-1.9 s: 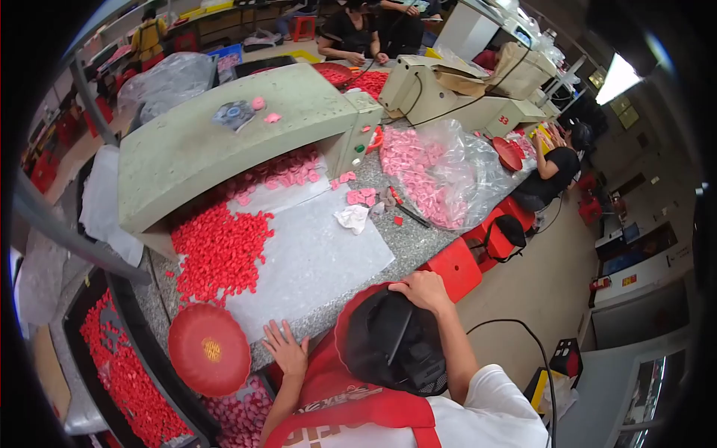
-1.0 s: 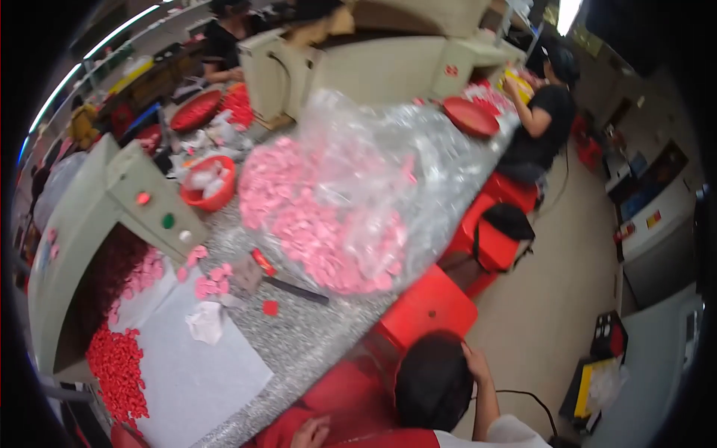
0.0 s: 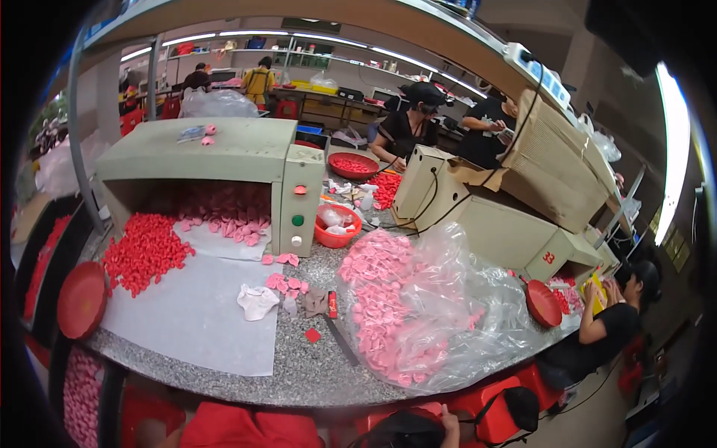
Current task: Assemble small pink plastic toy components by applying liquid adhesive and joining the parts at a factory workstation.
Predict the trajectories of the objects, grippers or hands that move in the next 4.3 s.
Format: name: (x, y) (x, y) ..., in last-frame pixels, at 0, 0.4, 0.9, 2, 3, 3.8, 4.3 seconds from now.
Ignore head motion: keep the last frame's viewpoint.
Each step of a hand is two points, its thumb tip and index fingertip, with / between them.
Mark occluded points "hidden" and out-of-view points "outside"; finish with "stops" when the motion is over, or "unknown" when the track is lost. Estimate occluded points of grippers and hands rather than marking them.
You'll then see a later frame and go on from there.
left hand: (217, 432)/(214, 431) (233, 433)/(233, 434) (196, 409)/(196, 413) (195, 360)/(201, 359) (248, 218)/(248, 206) (230, 231)/(230, 226) (236, 226)/(235, 223)
right hand: (464, 406)/(465, 410) (454, 407)/(461, 412) (354, 412)/(361, 412) (347, 352)/(355, 341) (350, 341)/(361, 336) (303, 246)/(306, 262) (301, 245)/(304, 261)

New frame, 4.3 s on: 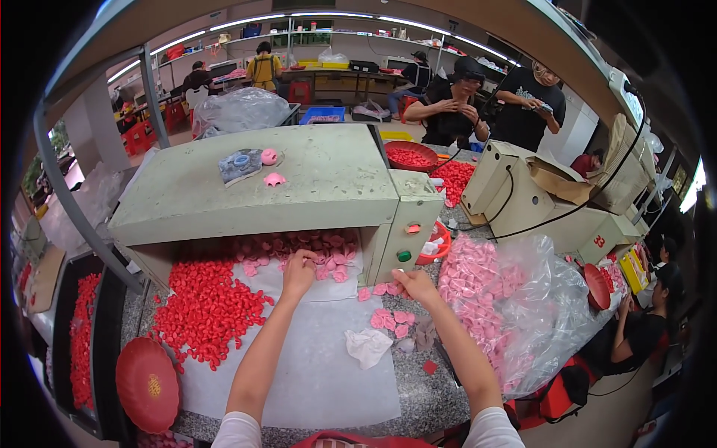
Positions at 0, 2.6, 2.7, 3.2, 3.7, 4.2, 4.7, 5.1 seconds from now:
small pink plastic shell: (310, 260) (309, 356) stops
crumpled white tissue: (367, 346) (367, 346) (367, 346) (367, 346) (367, 346) (383, 351) (376, 355) (376, 355)
red and black knife: (451, 362) (451, 362) (451, 362) (451, 362) (451, 362) (454, 332) (452, 349) (452, 349)
small flat red square: (430, 367) hidden hidden hidden hidden (446, 340) (439, 342) (439, 342)
left hand: (314, 258)/(310, 254) (323, 385)/(320, 379) (333, 362)/(335, 355) (355, 374)/(358, 359) (364, 373)/(371, 361) (350, 361)/(353, 351) (271, 310)/(270, 303) (278, 272)/(277, 264)
right hand: (395, 271)/(397, 285) (403, 356)/(421, 340) (400, 356)/(415, 340) (405, 349)/(416, 338) (421, 338)/(435, 332) (435, 361)/(444, 350) (354, 388)/(357, 377) (312, 401)/(312, 390)

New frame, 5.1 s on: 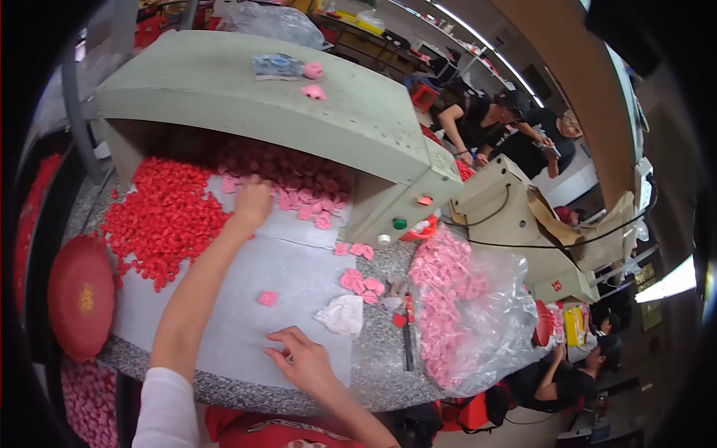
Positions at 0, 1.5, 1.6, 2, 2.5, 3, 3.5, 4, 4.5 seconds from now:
small pink plastic shell: hidden hidden hidden hidden hidden (276, 194) (288, 306) (263, 306) (272, 319)
small red plastic toy part: hidden hidden hidden hidden hidden (339, 284) (363, 266) (377, 248) (376, 251)
left hand: (264, 196)/(266, 187) (418, 396)/(405, 419) (410, 390)/(399, 412) (394, 352)/(387, 379) (267, 201)/(267, 198) (282, 206)/(278, 197) (289, 308)/(300, 295) (264, 308)/(270, 295) (275, 315)/(282, 311)

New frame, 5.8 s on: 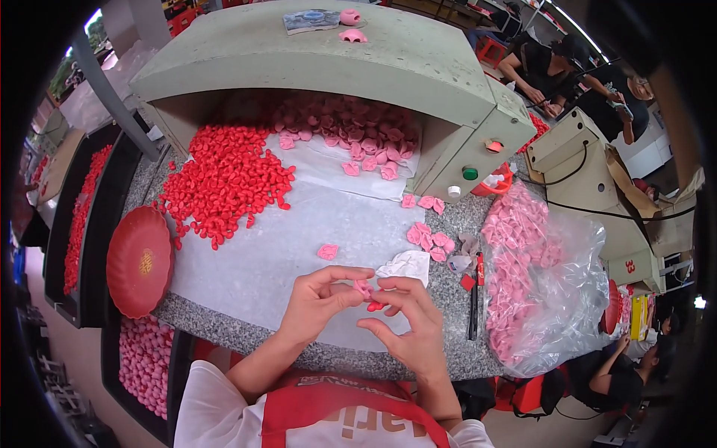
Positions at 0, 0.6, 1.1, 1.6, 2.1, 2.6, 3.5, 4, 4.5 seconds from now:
small pink plastic shell: (362, 288) (359, 278) (366, 294) (365, 298) (359, 307) (365, 309) (370, 315) (387, 292) (339, 257)
small red plastic toy part: (375, 305) (392, 295) (384, 308) (378, 304) (372, 309) (378, 315) (384, 314) (400, 295) (345, 264)
left hand: (359, 294)/(364, 274) (351, 284)/(358, 261) (361, 305)/(366, 277) (365, 303)/(367, 293) (358, 312)/(368, 292) (363, 315)/(368, 306) (365, 324)/(368, 313) (378, 298)/(384, 289) (331, 247)/(344, 243)
right hand: (369, 314)/(379, 291) (408, 293)/(398, 283) (389, 309)/(395, 293) (376, 320)/(382, 295) (373, 322)/(376, 298) (366, 327)/(378, 304) (369, 333)/(376, 312) (384, 305)/(393, 295) (443, 195)/(442, 200)

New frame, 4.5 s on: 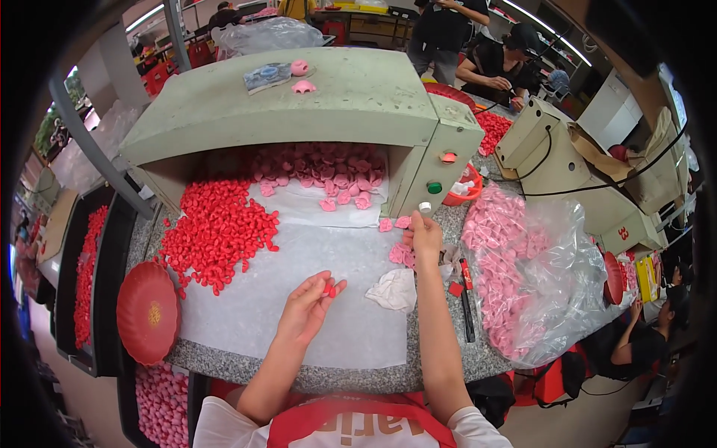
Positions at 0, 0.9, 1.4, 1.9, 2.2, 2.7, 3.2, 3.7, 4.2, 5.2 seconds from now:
small pink plastic shell: (326, 287) (305, 297) (299, 283) (317, 283) (322, 291) (373, 306) (369, 317) hidden hidden (365, 310)
small red plastic toy part: (333, 291) (313, 301) (299, 293) (317, 291) (321, 301) (374, 315) (378, 320) (364, 322) stops
small translucent glue bottle: (446, 270) (446, 270) (446, 270) (446, 270) (446, 270) (446, 270) (446, 270) (446, 270) (446, 270) (429, 330)
left hand: (317, 279)/(328, 273) (294, 288)/(308, 278) (281, 283)/(296, 271) (305, 282)/(318, 270) (302, 289)/(316, 273) (353, 301)/(369, 293) (360, 315)/(365, 308) (345, 309)/(357, 304) (348, 310)/(360, 301) (342, 307)/(365, 297)
right hand: (415, 212)/(416, 218) (417, 203)/(407, 215) (368, 211)/(362, 222) (354, 264)/(358, 262) (374, 291)/(377, 287) (397, 323)/(406, 308) (371, 324)/(378, 310) (371, 326)/(378, 317) (367, 331)/(379, 313) (412, 337)/(429, 311)

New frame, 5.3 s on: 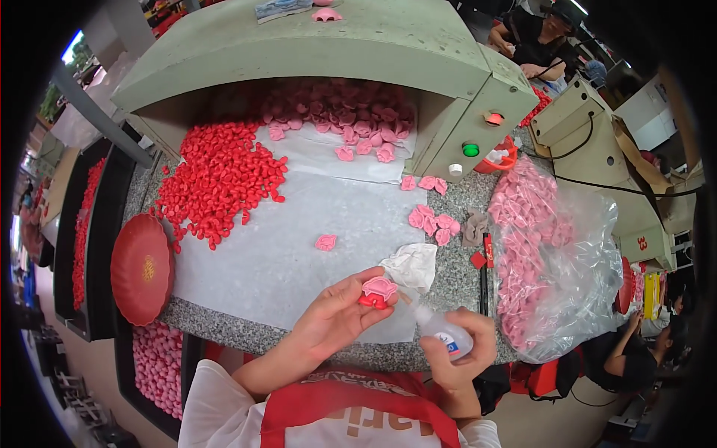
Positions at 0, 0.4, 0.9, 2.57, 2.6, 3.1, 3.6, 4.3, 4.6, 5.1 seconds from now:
small translucent glue bottle: (445, 333) (422, 358) (418, 356) (416, 355) (416, 354) (419, 352) (422, 350) (431, 350) (429, 351) (435, 349)
right hand: (422, 333)/(457, 307) (399, 350)/(419, 334) (397, 348)/(414, 332) (398, 345)/(412, 333) (398, 345)/(412, 333) (402, 342)/(413, 330) (399, 339)/(417, 326) (412, 340)/(427, 327) (409, 340)/(425, 328) (417, 338)/(431, 328)

